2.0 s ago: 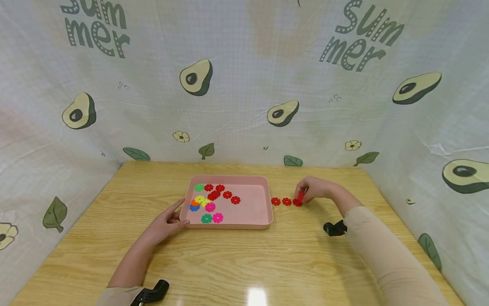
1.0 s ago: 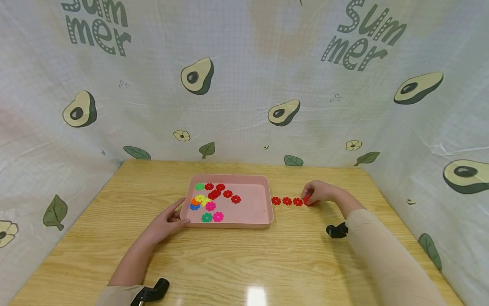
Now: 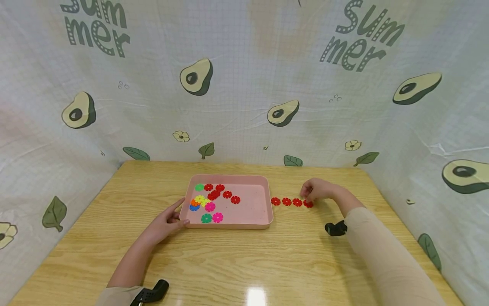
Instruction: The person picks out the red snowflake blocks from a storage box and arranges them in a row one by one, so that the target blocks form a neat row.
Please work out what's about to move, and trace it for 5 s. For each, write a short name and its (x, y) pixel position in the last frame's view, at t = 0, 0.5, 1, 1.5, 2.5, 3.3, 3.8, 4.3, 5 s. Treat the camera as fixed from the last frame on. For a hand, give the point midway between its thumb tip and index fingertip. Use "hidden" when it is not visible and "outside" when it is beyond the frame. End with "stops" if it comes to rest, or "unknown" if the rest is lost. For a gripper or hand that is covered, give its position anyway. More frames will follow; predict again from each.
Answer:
right hand: (307, 201) (292, 194) (272, 194) (253, 195) (236, 200) (235, 203) (235, 203) (235, 203) (240, 203)

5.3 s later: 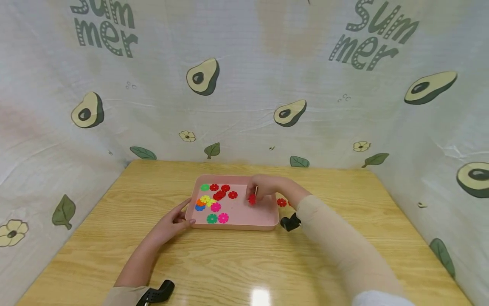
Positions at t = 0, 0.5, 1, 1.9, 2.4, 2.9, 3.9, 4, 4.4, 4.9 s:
red snowflake block: (252, 199) (266, 199) (279, 201) (306, 202) (315, 203) (323, 205) (327, 203) stops
right hand: (253, 202) (268, 204) (281, 206) (308, 206) (318, 207) (328, 208) stops

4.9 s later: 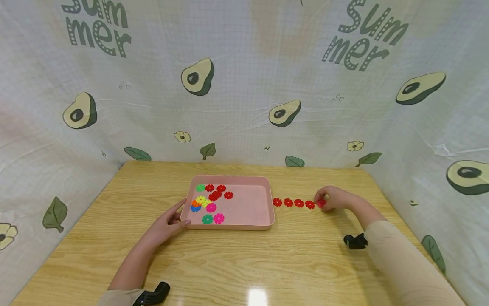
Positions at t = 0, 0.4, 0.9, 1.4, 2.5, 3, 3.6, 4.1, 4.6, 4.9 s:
right hand: (322, 210) (322, 210) (309, 200) (287, 198) (242, 196) (231, 196) (229, 198) stops

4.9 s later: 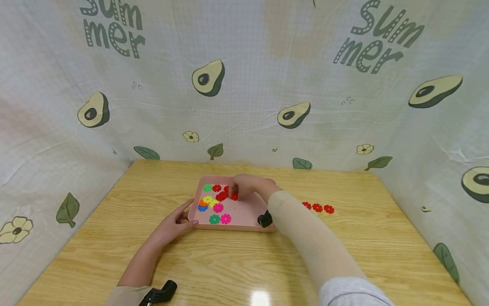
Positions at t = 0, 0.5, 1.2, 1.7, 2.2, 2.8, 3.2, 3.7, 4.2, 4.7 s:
red snowflake block: (235, 196) (235, 197) (242, 197) (255, 198) (271, 201) (289, 201) (304, 202) (318, 205) (330, 206) (337, 207)
right hand: (235, 201) (234, 201) (242, 201) (255, 202) (273, 205) (293, 204) (308, 206) (322, 208) (334, 208) (341, 210)

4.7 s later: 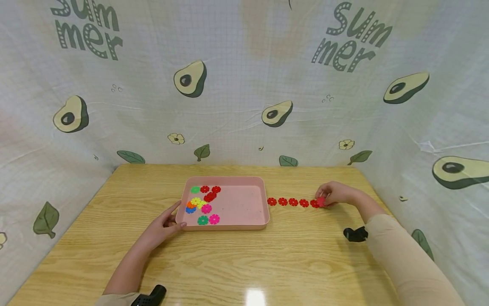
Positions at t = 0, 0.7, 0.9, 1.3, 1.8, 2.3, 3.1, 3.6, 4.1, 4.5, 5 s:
right hand: (325, 204) (328, 206) (327, 206) (327, 207) (327, 207) (326, 205) (289, 195) (266, 195) (245, 199) (231, 201) (220, 199)

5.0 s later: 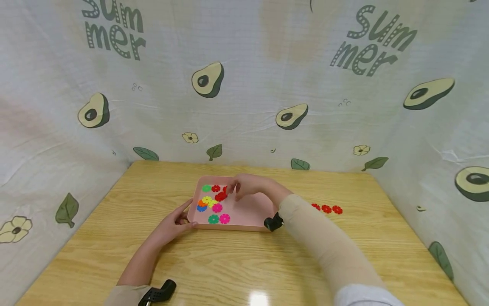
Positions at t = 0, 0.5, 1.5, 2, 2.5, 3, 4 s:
red snowflake block: (223, 195) (223, 195) (222, 195) (223, 195) (224, 195) (235, 196) (267, 194)
right hand: (232, 199) (225, 197) (221, 198) (222, 199) (224, 199) (231, 202) (268, 199)

